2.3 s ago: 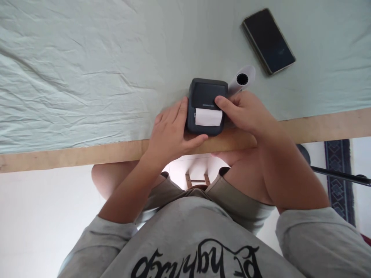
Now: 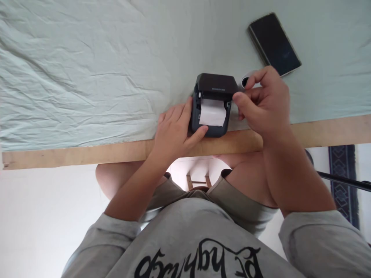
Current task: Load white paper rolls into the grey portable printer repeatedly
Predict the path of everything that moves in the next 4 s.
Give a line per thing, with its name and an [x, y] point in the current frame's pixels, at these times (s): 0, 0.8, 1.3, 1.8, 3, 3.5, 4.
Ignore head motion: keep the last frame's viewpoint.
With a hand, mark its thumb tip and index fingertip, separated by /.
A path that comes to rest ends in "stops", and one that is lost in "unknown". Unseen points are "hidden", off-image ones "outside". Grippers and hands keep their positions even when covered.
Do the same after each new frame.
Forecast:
grey portable printer: [212, 110] [210, 110] [211, 111] [211, 111] [210, 102] stops
thick white paper roll: [212, 109] [212, 105] [213, 106] [214, 104] [217, 124] [215, 129] [224, 121]
left hand: [208, 126]/[190, 100] [206, 127]/[191, 102] [206, 129]/[192, 103] [207, 129]/[193, 103] [219, 140]/[210, 121] [215, 133]/[209, 129] [201, 130]/[207, 133]
right hand: [228, 95]/[244, 95] [213, 104]/[210, 95] [213, 106]/[210, 98] [216, 105]/[213, 98] [215, 132]/[205, 121] [205, 137]/[196, 125] [214, 138]/[218, 109]

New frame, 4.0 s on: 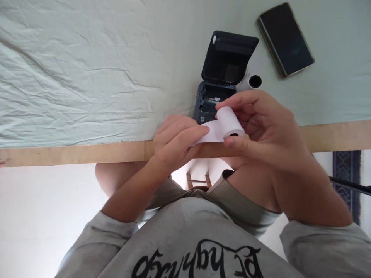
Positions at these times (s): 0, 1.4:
thick white paper roll: [229, 124] [229, 137]
left hand: [203, 132]/[209, 136] [221, 143]/[215, 137]
right hand: [218, 142]/[223, 111] [218, 149]/[216, 130]

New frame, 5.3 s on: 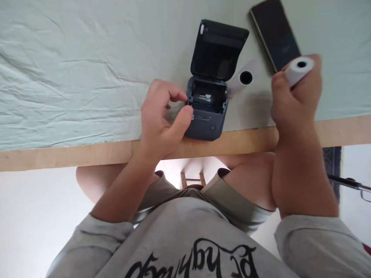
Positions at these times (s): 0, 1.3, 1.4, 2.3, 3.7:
thin white paper roll: [241, 81] [241, 90] [238, 96] [237, 98] [212, 89]
left hand: [194, 107]/[187, 107] [205, 137]/[201, 111] [205, 137]/[201, 111] [205, 137]/[202, 111] [206, 136]/[197, 95]

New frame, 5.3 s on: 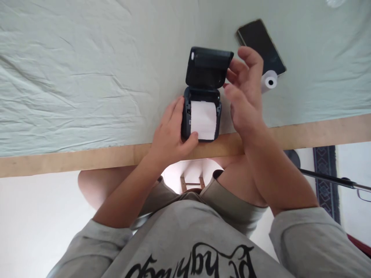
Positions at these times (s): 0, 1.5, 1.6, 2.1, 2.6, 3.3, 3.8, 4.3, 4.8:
thin white paper roll: [203, 113] [203, 113] [203, 113] [203, 113] [203, 113] [203, 113] [203, 108] [204, 109] [259, 89]
left hand: [195, 134]/[188, 98] [204, 147]/[188, 97] [203, 148]/[189, 100] [204, 148]/[186, 102] [203, 150]/[188, 103] [192, 129]/[184, 105] [192, 129]/[183, 105] [186, 125]/[185, 105] [183, 128]/[185, 106]

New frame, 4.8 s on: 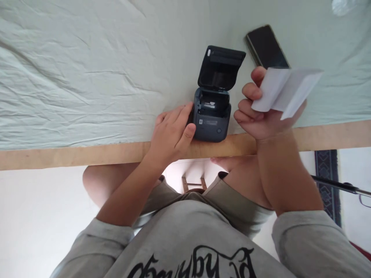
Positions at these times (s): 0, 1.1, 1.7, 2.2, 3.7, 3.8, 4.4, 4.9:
thick white paper roll: [275, 86] [275, 86] [275, 86] [275, 86] [267, 87] stops
thin white paper roll: [271, 90] hidden [243, 93] [240, 92] stops
left hand: [197, 124]/[195, 105] [199, 122]/[196, 103] [199, 121]/[197, 102] [202, 134]/[196, 102] [205, 141]/[200, 114] stops

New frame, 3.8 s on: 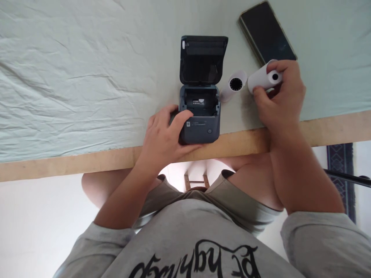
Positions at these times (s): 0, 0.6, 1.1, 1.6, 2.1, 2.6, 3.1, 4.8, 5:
thick white paper roll: [264, 79] [261, 79] [262, 80] [262, 81] [263, 82] [262, 81] [263, 81] [204, 140] [185, 141]
left hand: [199, 143]/[190, 115] [199, 143]/[190, 115] [199, 143]/[190, 115] [200, 143]/[190, 115] [199, 143]/[190, 115] [199, 142]/[190, 115] [199, 143]/[190, 114] [188, 160]/[197, 117] [194, 153]/[200, 117]
right hand: [257, 94]/[261, 75] [255, 95]/[261, 79] [251, 89]/[262, 82] [250, 88]/[259, 80] [255, 94]/[257, 76] [255, 93]/[259, 68] [252, 92]/[260, 67] [201, 137]/[196, 136] [185, 142]/[177, 135]

